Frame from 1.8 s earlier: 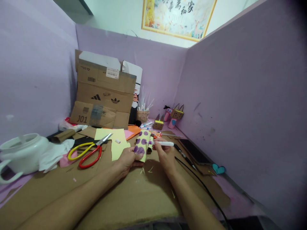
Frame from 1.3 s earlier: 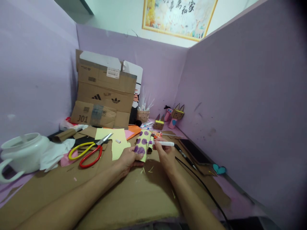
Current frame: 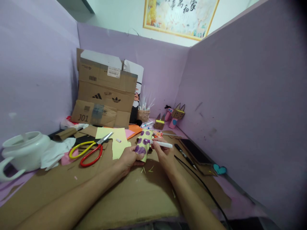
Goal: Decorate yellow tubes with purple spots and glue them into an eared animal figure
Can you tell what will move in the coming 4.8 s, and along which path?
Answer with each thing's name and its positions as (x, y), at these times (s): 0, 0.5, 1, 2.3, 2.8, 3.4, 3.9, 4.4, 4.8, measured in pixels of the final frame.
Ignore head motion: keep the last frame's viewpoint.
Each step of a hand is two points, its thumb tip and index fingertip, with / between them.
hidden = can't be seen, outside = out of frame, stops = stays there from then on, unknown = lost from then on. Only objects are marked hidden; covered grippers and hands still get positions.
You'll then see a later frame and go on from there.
long yellow tube with purple spots: (143, 146) (144, 146) (143, 145) (138, 138) (141, 138) (139, 139) (146, 148) (150, 145) (137, 146)
white marker with purple tip: (161, 144) (162, 143) (162, 143) (165, 144) (155, 144) (154, 147) (160, 142) (165, 142) (172, 139)
left hand: (145, 155)/(145, 150) (146, 156)/(146, 150) (145, 155)/(145, 149) (143, 155)/(141, 142) (148, 156)/(144, 143) (137, 154)/(144, 146) (138, 163)/(147, 159) (151, 156)/(148, 154) (132, 154)/(132, 152)
right hand: (154, 142)/(152, 141) (154, 141)/(152, 140) (155, 141)/(153, 140) (160, 139)/(159, 135) (147, 151)/(151, 137) (143, 156)/(149, 139) (150, 151)/(149, 137) (148, 146)/(152, 140) (168, 135)/(167, 134)

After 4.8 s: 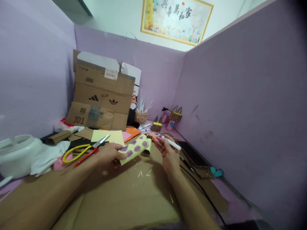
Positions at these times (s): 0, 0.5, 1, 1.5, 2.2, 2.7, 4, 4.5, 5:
long yellow tube with purple spots: (134, 149) (133, 159) (133, 159) (133, 159) (136, 152) (139, 153) stops
white marker with purple tip: (169, 142) (157, 133) (158, 138) (160, 140) (155, 146) (167, 142) (163, 146) stops
small marker cap: (115, 141) (116, 139) (116, 136) (115, 141) (114, 150) stops
left hand: (129, 158)/(129, 155) (115, 144)/(118, 142) (114, 140)/(118, 139) (115, 147)/(118, 146) (129, 165)/(135, 150) (141, 165)/(140, 152) stops
right hand: (165, 138)/(165, 136) (152, 129)/(150, 130) (153, 133)/(151, 135) (154, 138)/(153, 136) (147, 149)/(150, 139) (160, 138)/(160, 134) (157, 141)/(152, 145) (159, 140)/(154, 145) (157, 141)/(152, 147)

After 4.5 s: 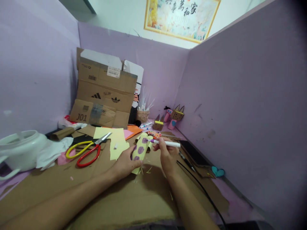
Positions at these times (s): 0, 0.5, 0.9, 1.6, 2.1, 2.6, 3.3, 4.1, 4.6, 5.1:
white marker with purple tip: (166, 143) (164, 144) (164, 144) (159, 147) (160, 146) (161, 146) (156, 149) (158, 147) stops
left hand: (142, 162)/(141, 148) (142, 162)/(141, 149) (143, 161)/(141, 148) (142, 159)/(141, 150) (142, 159)/(141, 150) (142, 168)/(143, 148) (143, 165)/(141, 147) stops
right hand: (160, 138)/(155, 142) (158, 139)/(153, 145) (158, 139)/(153, 143) (152, 142)/(149, 148) (154, 141)/(150, 146) (155, 141)/(152, 146) (148, 147)/(146, 152) (151, 143)/(149, 148) (151, 144)/(149, 149) (153, 142)/(150, 147)

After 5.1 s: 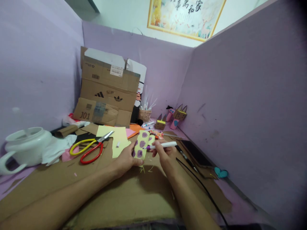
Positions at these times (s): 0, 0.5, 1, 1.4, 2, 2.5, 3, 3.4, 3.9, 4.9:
long yellow tube with purple spots: (141, 147) (143, 149) (143, 149) (144, 150) (156, 169) stops
white marker with purple tip: (162, 146) (168, 142) (165, 143) (173, 142) (177, 141) (171, 140) (170, 140) (165, 141) (159, 144) (153, 145)
small marker cap: (118, 145) (118, 145) (118, 145) (118, 145) (118, 145) (122, 144) (126, 143) (130, 142) (138, 145) (138, 148)
left hand: (144, 163)/(143, 144) (143, 165)/(143, 143) (143, 165)/(144, 145) (143, 165)/(142, 145) (139, 150)/(141, 146) (117, 146)/(120, 144) (119, 143)/(121, 143) (130, 143)/(132, 141) (137, 143)/(136, 142) (139, 149)/(138, 154)
right hand: (156, 141)/(152, 146) (161, 137)/(157, 139) (158, 138)/(154, 141) (167, 136)/(163, 134) (171, 135)/(166, 133) (166, 134)/(158, 136) (167, 133)/(161, 136) (161, 135)/(155, 139) (153, 140)/(148, 142) (149, 141)/(147, 144)

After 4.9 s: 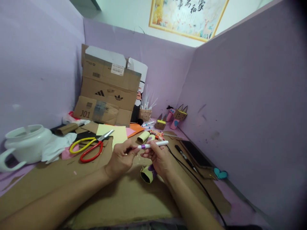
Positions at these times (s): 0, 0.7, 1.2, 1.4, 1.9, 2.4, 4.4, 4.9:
white marker with purple tip: (154, 144) (148, 147) (141, 158) (142, 157) (160, 125) hidden (147, 124) (147, 124)
small marker cap: (139, 147) (136, 146) (127, 156) (129, 156) hidden hidden hidden hidden
left hand: (139, 148)/(138, 153) (139, 144)/(133, 146) (141, 142)/(137, 155) (140, 139)/(138, 152) (131, 139)/(131, 146) (135, 140)/(134, 151) (137, 148)/(137, 153) unknown
right hand: (150, 141)/(148, 144) (153, 141)/(152, 137) (138, 157)/(138, 159) (139, 157)/(139, 160) (161, 127)/(159, 125) unknown

